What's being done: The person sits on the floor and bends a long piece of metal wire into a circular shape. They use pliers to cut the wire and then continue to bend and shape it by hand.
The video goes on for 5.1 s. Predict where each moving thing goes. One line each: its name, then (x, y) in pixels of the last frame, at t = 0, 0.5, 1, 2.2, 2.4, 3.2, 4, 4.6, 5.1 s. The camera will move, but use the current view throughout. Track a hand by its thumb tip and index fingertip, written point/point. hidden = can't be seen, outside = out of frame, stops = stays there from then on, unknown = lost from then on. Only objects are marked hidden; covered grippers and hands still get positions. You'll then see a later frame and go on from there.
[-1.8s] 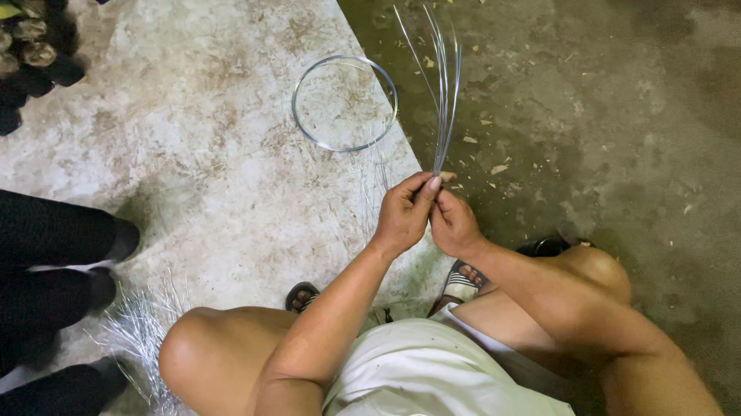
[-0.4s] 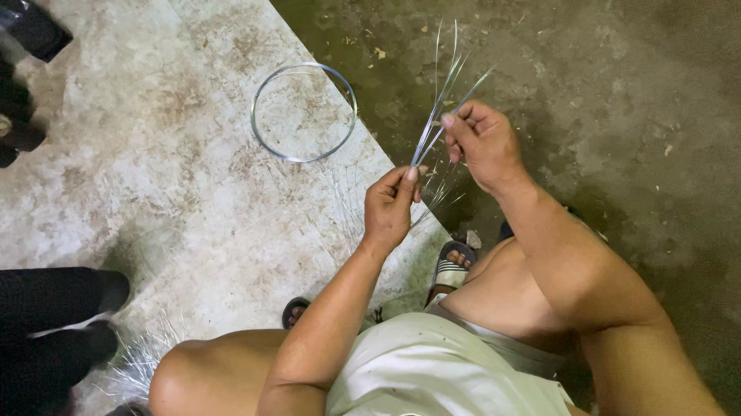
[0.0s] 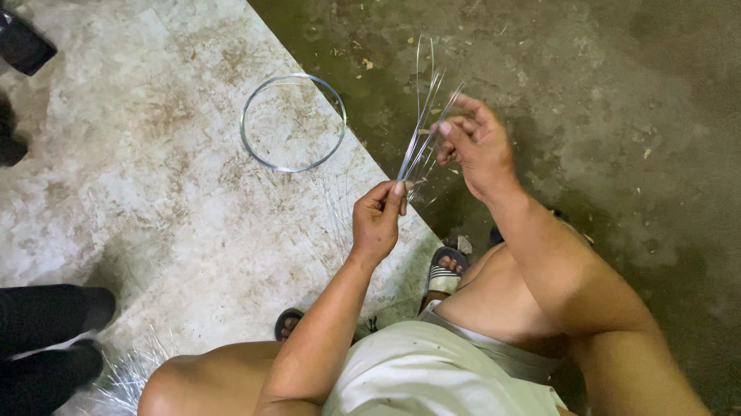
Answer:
bundle of silver wire strands: (410, 156) (410, 163) (406, 161) (412, 167) (409, 169) (406, 168) (405, 167) (408, 169) (410, 172)
left hand: (401, 186)/(412, 189) (400, 193)/(412, 194) (399, 190)/(410, 191) (402, 199)/(410, 203) (401, 197)/(410, 202) (398, 198)/(408, 201) (397, 197)/(407, 199) (399, 200)/(410, 203) (401, 201)/(411, 204)
right hand: (445, 126)/(449, 102) (453, 110)/(450, 112) (443, 124)/(436, 121) (447, 118)/(452, 101) (438, 130)/(443, 110) (437, 124)/(434, 133) (428, 153)/(424, 126) (433, 133)/(426, 134) (428, 140)/(431, 144)

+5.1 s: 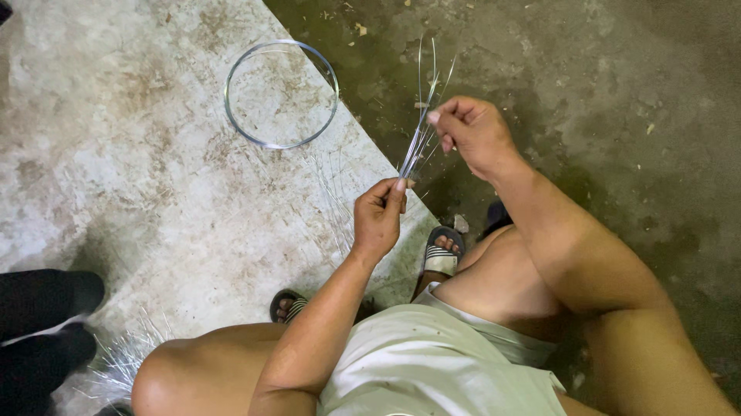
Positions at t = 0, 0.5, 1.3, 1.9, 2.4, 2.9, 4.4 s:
right hand: (432, 118)/(435, 122) (438, 110)/(438, 85) (433, 148)/(431, 143) (447, 96)/(453, 74) (431, 155)/(428, 150) (454, 98)/(454, 62) (457, 91)/(465, 58)

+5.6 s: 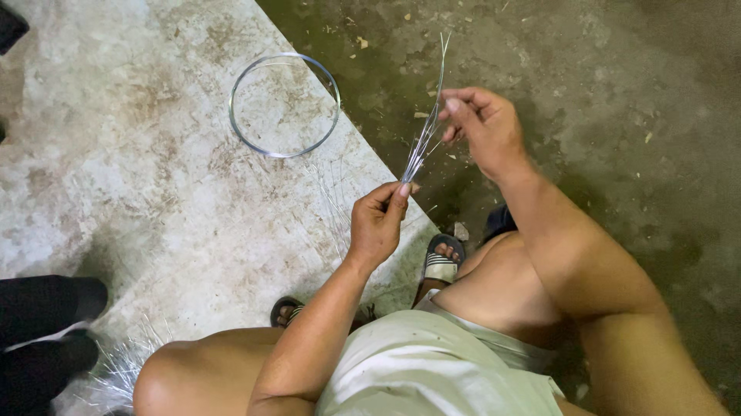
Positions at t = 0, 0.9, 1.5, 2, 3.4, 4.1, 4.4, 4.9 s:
bundle of silver wire strands: (415, 161) (421, 166) (418, 169) (425, 173) (421, 166) (424, 170) (423, 167) (414, 163)
right hand: (451, 106)/(443, 99) (441, 124)/(446, 132) (429, 135)/(429, 136) (453, 124)/(439, 112) (459, 105)/(466, 95) (440, 163)/(442, 153) (471, 111)/(467, 104) (426, 170)/(414, 145)

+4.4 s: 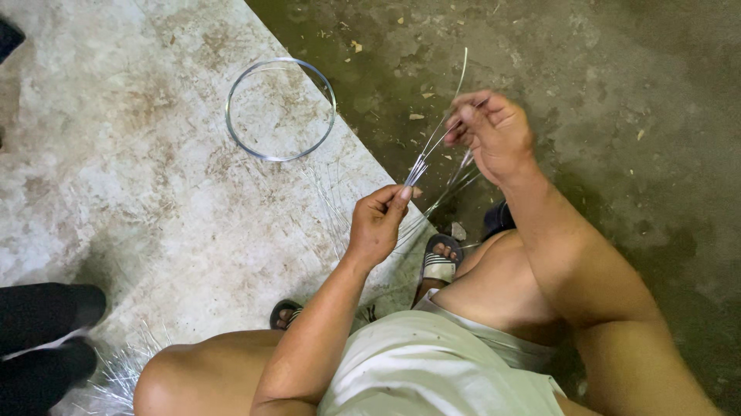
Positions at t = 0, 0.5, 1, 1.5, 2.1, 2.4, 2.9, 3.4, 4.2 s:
bundle of silver wire strands: (417, 170) (408, 167) (414, 173) (421, 169) (422, 170) (402, 143) (379, 190) (399, 202) (416, 200)
left hand: (409, 191)/(419, 195) (404, 189)/(414, 189) (407, 195)/(416, 194) (415, 193)/(423, 197) (414, 194)/(422, 196) (399, 158)/(411, 162) (364, 117)/(386, 121) (238, 148)/(259, 142) (281, 188)/(294, 185)
right hand: (463, 114)/(459, 108) (420, 173)/(407, 149) (448, 100)/(445, 100) (443, 126)/(443, 125) (434, 146)/(424, 131) (437, 130)/(427, 105) (422, 147)/(430, 155) (459, 99)/(449, 88) (466, 91)/(455, 106)

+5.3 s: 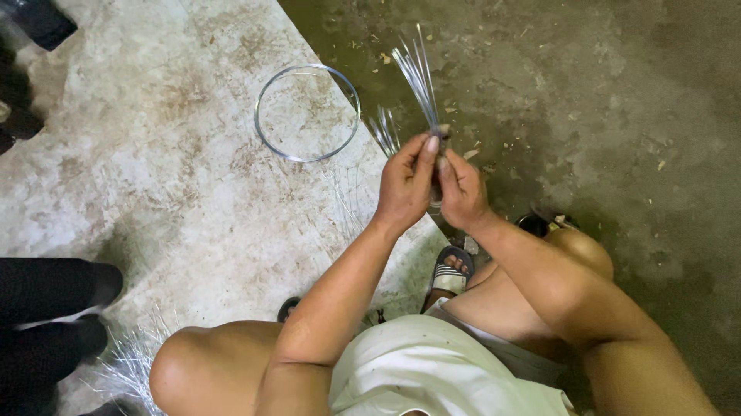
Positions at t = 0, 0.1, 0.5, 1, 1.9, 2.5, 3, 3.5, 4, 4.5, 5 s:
bundle of silver wire strands: (431, 119) (435, 120) (419, 125) (378, 191) (382, 217) (395, 219) (412, 223) (424, 187) (421, 222) (426, 160) (416, 168)
wire cutters with wrapped handles: (565, 222) (565, 222) (565, 222) (565, 222) (565, 222) (565, 222) (565, 222) (565, 222) (547, 233) (560, 200) (482, 141)
left hand: (433, 145)/(443, 132) (440, 145)/(453, 136) (421, 146)/(432, 148) (335, 141)/(349, 144) (297, 162)/(311, 161) (324, 154)/(338, 161) (403, 174)/(415, 173) (421, 171)/(429, 174) (413, 172)/(420, 178) (416, 176)/(424, 182) (405, 184)/(413, 187)
right hand: (442, 160)/(432, 162) (445, 165)/(431, 158) (411, 187)/(410, 164) (391, 203)/(391, 200) (398, 222)/(401, 220) (410, 229)/(411, 227) (436, 168)/(425, 156) (570, 134)/(564, 119) (552, 267)/(573, 231) (568, 226)/(579, 212) (495, 182)/(487, 168)

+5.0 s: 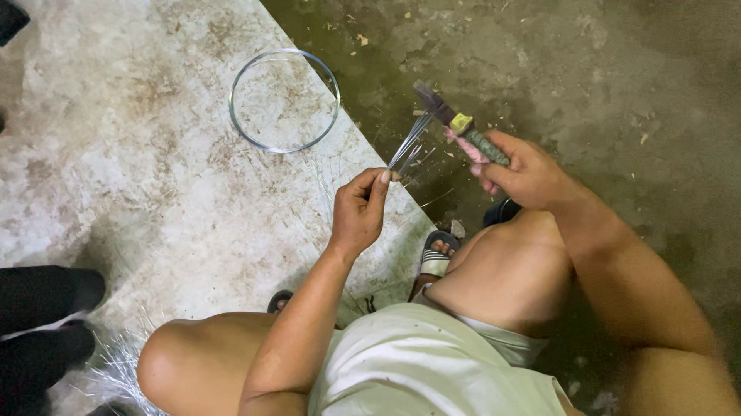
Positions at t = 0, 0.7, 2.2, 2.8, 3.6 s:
wire cutters with wrapped handles: (465, 128) (461, 120) (459, 122) (440, 149) (435, 160)
right hand: (480, 170)/(472, 156) (473, 170)/(464, 153) (467, 173)/(457, 151) (462, 181)/(452, 157) (457, 189)/(448, 161)

